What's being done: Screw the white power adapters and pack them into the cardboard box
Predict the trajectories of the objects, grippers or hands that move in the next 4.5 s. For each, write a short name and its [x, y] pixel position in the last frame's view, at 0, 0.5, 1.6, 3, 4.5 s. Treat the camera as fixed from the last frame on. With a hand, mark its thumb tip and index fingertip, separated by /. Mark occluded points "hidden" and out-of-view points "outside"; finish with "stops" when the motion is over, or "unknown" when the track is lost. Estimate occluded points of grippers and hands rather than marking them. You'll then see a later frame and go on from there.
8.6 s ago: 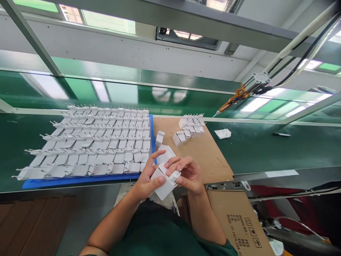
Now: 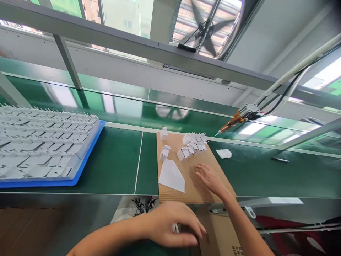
brown cardboard sheet: [189, 167] [190, 170] [187, 171] [184, 167] [181, 166]
right hand: [196, 173]/[194, 169] [198, 180]/[199, 171] [217, 170]/[217, 169] [213, 173]/[211, 171] [205, 204]/[204, 190]

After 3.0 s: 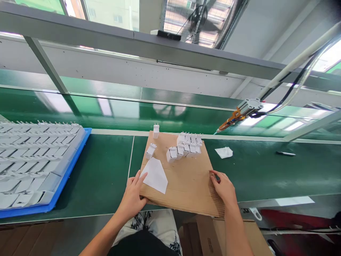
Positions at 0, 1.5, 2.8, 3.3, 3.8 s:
brown cardboard sheet: [180, 172] [177, 171] [163, 173] stops
orange dispensing tool: [233, 119] [233, 119] [233, 119] [233, 120] [189, 122]
white power adapter: [151, 151] [151, 151] [151, 151] [131, 157] [132, 156]
left hand: [140, 196]/[147, 174] [141, 202]/[146, 195] [125, 183]/[125, 178] [139, 160]/[136, 151] [140, 161]/[139, 153]
right hand: [212, 176]/[210, 172] [205, 211]/[203, 196] [206, 188]/[207, 181] [220, 120]/[230, 116] [201, 123]/[198, 118]

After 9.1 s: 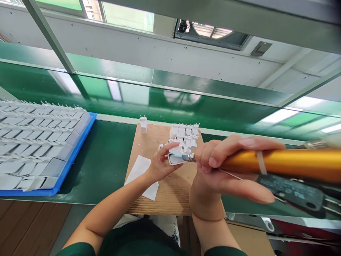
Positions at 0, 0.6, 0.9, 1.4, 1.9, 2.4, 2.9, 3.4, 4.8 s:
orange dispensing tool: [269, 162] [258, 161] [259, 162] [258, 161] [257, 159] [260, 157] [252, 156] [251, 156] [249, 156]
white power adapter: [176, 156] [167, 154] [167, 154] [165, 155] [165, 153] [156, 152] [123, 160] [123, 159] [123, 164]
left hand: [183, 166]/[178, 145] [182, 166]/[178, 145] [182, 166]/[178, 145] [181, 164]/[177, 144] [181, 164]/[177, 144] [172, 160]/[168, 141] [136, 163]/[136, 148] [135, 155]/[139, 148] [133, 162]/[136, 157]
right hand: [262, 200]/[241, 145] [258, 200]/[247, 148] [257, 200]/[248, 147] [258, 198]/[246, 144] [261, 199]/[245, 142] [258, 209]/[242, 145] [265, 202]/[243, 139] [266, 197]/[245, 139] [262, 199]/[250, 138]

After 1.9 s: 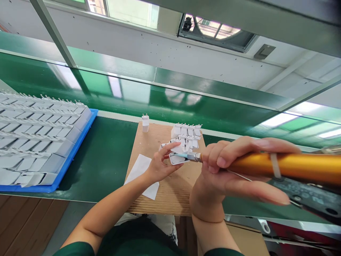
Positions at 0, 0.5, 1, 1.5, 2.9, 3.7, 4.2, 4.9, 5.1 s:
orange dispensing tool: [275, 165] [277, 163] [269, 162] [267, 161] [265, 162] [264, 161] [264, 158] [262, 145] [266, 145]
white power adapter: [177, 155] [170, 152] [131, 156] [133, 155] [131, 161] [131, 162] [131, 163] [131, 165] [136, 155]
left hand: [183, 164]/[179, 144] [174, 161]/[171, 141] [137, 161]/[137, 146] [136, 154]/[140, 147] [134, 161]/[137, 155] [138, 161]/[139, 156] [131, 160]/[138, 157] [132, 166]/[131, 160] [138, 157]/[138, 150]
right hand: [281, 208]/[260, 147] [275, 218]/[255, 150] [285, 211]/[257, 142] [285, 206]/[260, 144] [280, 207]/[266, 142] [283, 203]/[267, 140] [283, 201]/[267, 141] [258, 169]/[250, 131] [254, 167]/[249, 131]

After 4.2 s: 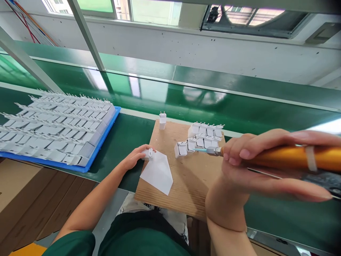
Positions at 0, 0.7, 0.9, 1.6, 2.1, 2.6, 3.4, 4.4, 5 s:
orange dispensing tool: [301, 156] [300, 143] [306, 143] [318, 142] [325, 141] [323, 142] [316, 139] [328, 149] [286, 154]
white power adapter: [149, 154] [149, 155] [153, 147] [171, 125] [170, 118] stops
white power adapter: [181, 149] [181, 149] [181, 149] [181, 149] [181, 149] [181, 149] [179, 151] [183, 144] [172, 141]
left hand: [147, 154]/[154, 152] [148, 159]/[147, 155] [154, 152]/[154, 145] [171, 133]/[172, 126] [168, 127]/[171, 118] [180, 160]/[180, 145] [176, 147]/[178, 145] [180, 152]/[181, 139] [170, 147]/[171, 132]
right hand: [324, 205]/[307, 138] [292, 169]/[285, 127] [287, 166]/[283, 127] [284, 166]/[283, 127] [285, 167]/[286, 127] [285, 167]/[284, 127] [285, 164]/[282, 126] [285, 179]/[287, 135] [306, 175]/[280, 131]

